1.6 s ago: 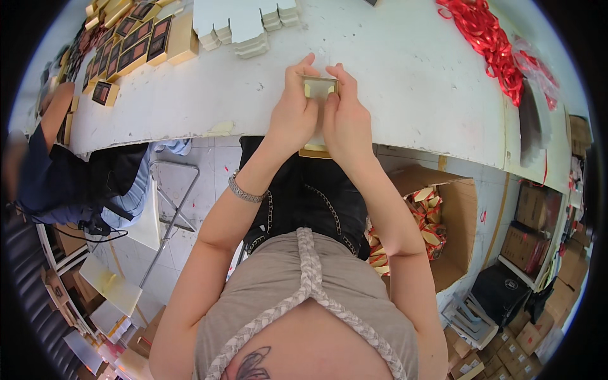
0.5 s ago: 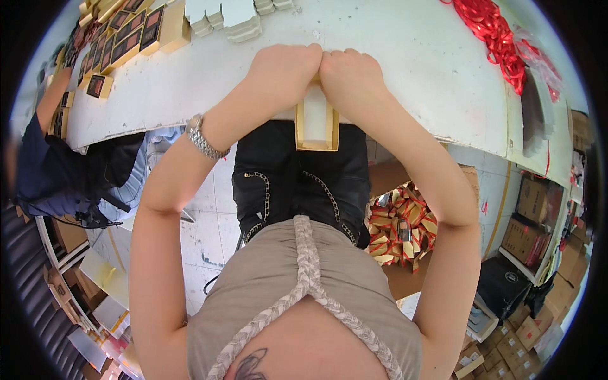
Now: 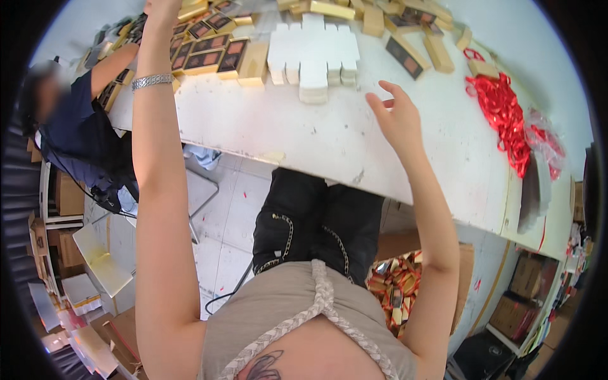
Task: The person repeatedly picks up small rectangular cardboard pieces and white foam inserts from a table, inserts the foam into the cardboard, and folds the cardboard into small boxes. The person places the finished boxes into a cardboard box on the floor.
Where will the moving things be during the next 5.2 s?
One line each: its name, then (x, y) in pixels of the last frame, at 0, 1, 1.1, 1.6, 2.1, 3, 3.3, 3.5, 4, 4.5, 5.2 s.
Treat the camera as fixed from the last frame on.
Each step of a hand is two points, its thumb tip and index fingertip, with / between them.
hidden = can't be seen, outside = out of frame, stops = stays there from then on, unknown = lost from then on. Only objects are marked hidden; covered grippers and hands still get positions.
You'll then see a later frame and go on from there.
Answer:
gold and white cardboard box blank: (313, 49) (363, 118) (370, 123) (367, 146) (359, 149) (351, 165) (351, 165) (351, 168) (349, 171) (343, 168) (348, 143)
left hand: outside (332, 126)/(326, 85) (339, 121)/(329, 84) (353, 152)/(347, 133) (341, 154)/(344, 113) (344, 144)/(358, 119) (345, 146)/(358, 125) (345, 147)/(358, 129) (348, 139)/(355, 135) (352, 134)/(354, 125) (322, 130)/(329, 110)
right hand: (367, 97)/(381, 87) (381, 152)/(400, 125) (396, 147)/(399, 125) (376, 159)/(376, 156) (368, 163)/(383, 142) (377, 136)/(378, 130) (375, 139)/(375, 131) (376, 143)/(375, 135) (367, 145)/(370, 136) (367, 147)/(366, 140) (352, 173)/(350, 162)

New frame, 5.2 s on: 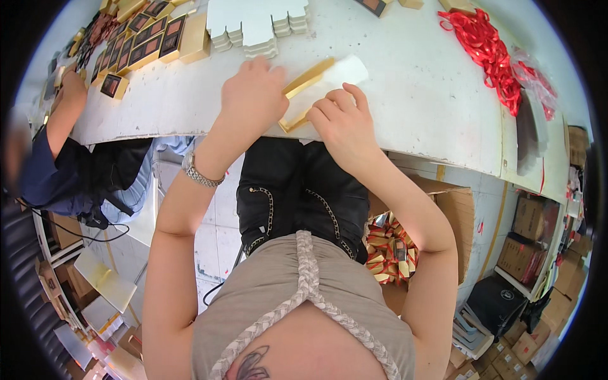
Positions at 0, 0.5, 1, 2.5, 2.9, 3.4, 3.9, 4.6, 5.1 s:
gold and white cardboard box blank: (310, 94) (324, 108) (326, 117) (329, 124) hidden hidden hidden hidden hidden
gold and white cardboard box blank: (257, 12) (257, 12) (257, 12) (257, 12) (257, 12) (275, 0) (302, 57) (332, 96) (336, 99)
left hand: (279, 87)/(283, 63) (309, 103)/(315, 68) (315, 91)/(310, 71) (323, 89)/(331, 79) outside/(91, 8) (224, 31)/(212, 19) (268, 59)/(247, 22) (309, 103)/(303, 81) (310, 102)/(309, 62)
right hand: (323, 127)/(318, 115) (334, 89)/(334, 74) (346, 84)/(343, 78) (347, 101)/(342, 93) (294, 11)/(320, 2) outside/(330, 6) (341, 94)/(359, 56) (352, 108)/(349, 102) (346, 115)/(353, 92)

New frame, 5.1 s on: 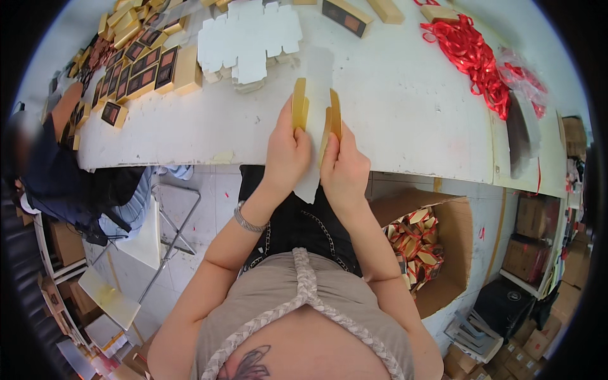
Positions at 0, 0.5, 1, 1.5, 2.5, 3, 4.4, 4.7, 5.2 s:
gold and white cardboard box blank: (315, 128) (310, 138) (311, 141) (310, 148) (315, 121) (324, 121) (321, 144) (319, 147) (323, 154)
left hand: (296, 129)/(293, 90) (299, 121)/(310, 95) (302, 122)/(308, 92) (302, 125)/(319, 108) (275, 121)/(269, 98) (308, 131)/(308, 86) (309, 128)/(318, 105) (308, 126)/(321, 108) (307, 125)/(315, 112)
right hand: (331, 140)/(336, 117) (327, 109)/(327, 101) (332, 103)/(336, 101) (330, 109)/(330, 103) (314, 149)/(312, 145) (336, 116)/(351, 91) (338, 117)/(336, 100) (338, 114)/(330, 104) (328, 130)/(328, 119)

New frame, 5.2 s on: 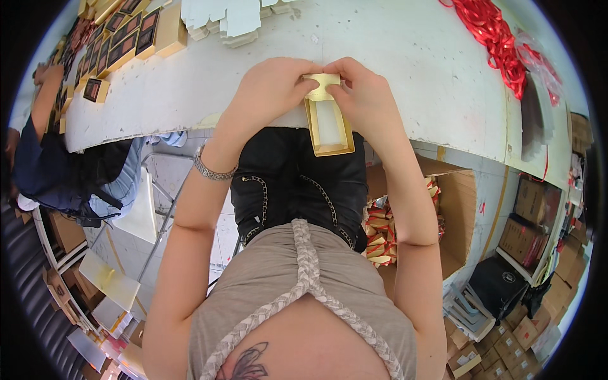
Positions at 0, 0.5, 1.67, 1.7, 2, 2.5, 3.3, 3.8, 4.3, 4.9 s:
gold and white cardboard box blank: (241, 9) (241, 9) outside outside outside (312, 59) (315, 73) (316, 74) (310, 92) (307, 101)
left hand: (310, 82)/(319, 68) (313, 75)/(311, 64) (91, 4)/(77, 14) (104, 2)/(87, 11) (191, 22)/(179, 15) (280, 45)/(267, 15) (295, 92)/(288, 62) (293, 82)/(288, 29) (299, 77)/(316, 46) (297, 81)/(308, 43)
right hand: (334, 88)/(334, 76) (334, 76)/(335, 73) outside outside outside (347, 77)/(327, 47) (331, 81)/(343, 57) (337, 75)/(345, 45) (333, 66)/(328, 55) (343, 58)/(349, 50)

